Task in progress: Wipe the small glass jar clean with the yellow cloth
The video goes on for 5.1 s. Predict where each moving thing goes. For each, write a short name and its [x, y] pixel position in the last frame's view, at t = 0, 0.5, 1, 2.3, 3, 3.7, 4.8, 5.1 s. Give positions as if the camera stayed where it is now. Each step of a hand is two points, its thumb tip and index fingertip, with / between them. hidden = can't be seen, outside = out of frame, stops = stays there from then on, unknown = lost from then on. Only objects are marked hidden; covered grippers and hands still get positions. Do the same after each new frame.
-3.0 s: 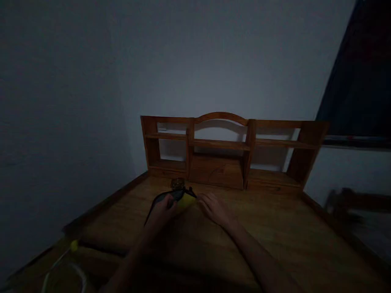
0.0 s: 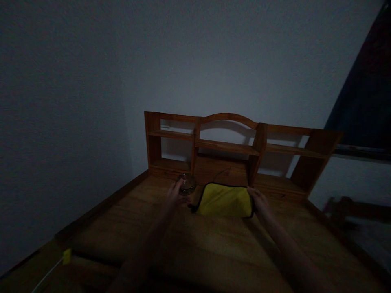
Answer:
small glass jar: hidden hidden [224, 201] [227, 211] stops
yellow and grey cloth: [225, 201] [251, 196] [245, 204] [239, 205] [242, 207] [242, 210] [242, 218] [245, 214]
right hand: [248, 190]/[247, 191] [255, 190]/[252, 188] [239, 201]/[237, 196] [234, 206]/[233, 202] [233, 210]/[226, 199] [235, 211]/[226, 200] [236, 211]/[231, 198] [235, 208]/[231, 201]

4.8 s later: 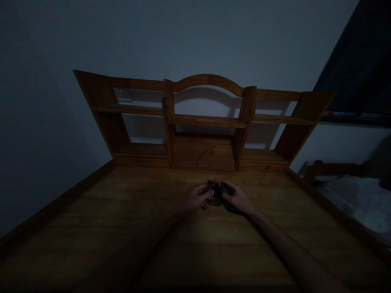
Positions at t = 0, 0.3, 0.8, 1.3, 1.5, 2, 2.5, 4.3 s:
yellow and grey cloth: [230, 199] [232, 194] [229, 198] [233, 194] [233, 194] [229, 189] [229, 189] [228, 201]

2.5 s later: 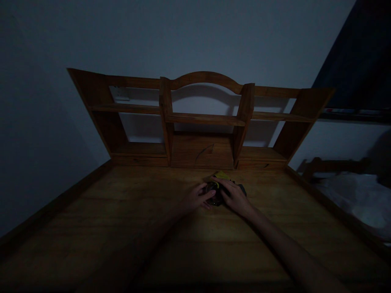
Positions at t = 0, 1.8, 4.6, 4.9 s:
yellow and grey cloth: [228, 187] [227, 199] [230, 193] [226, 191]
left hand: [214, 192]/[213, 188] [211, 188]/[212, 185] [214, 186]/[214, 191] [216, 195]/[215, 197]

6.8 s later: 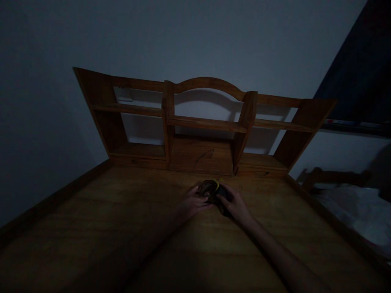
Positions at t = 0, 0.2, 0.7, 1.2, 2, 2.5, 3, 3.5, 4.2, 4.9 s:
small glass jar: [208, 191] [208, 192] [213, 195] [212, 204] [210, 194] [209, 194] [211, 194] [212, 199] [213, 203] [212, 204]
left hand: [208, 199]/[207, 187] [209, 202]/[207, 187] [212, 199]/[212, 191] [214, 198]/[214, 198] [211, 198]/[211, 190] [208, 201]/[210, 192] [212, 204]/[213, 187] [212, 197]/[215, 194] [214, 213]/[217, 199] [214, 223]/[219, 202]

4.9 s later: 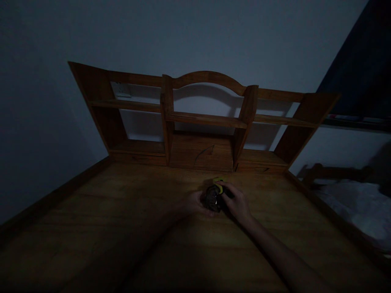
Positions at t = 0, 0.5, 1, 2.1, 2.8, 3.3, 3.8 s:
left hand: [214, 218]/[218, 198] [212, 216]/[217, 196] [210, 190]/[216, 191] stops

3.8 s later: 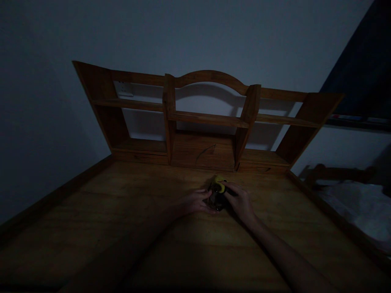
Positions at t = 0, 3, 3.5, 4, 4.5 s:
small glass jar: hidden [210, 189] [214, 194] [218, 198] [215, 201]
yellow and grey cloth: [222, 188] [226, 196] [226, 197] [227, 192] [226, 191]

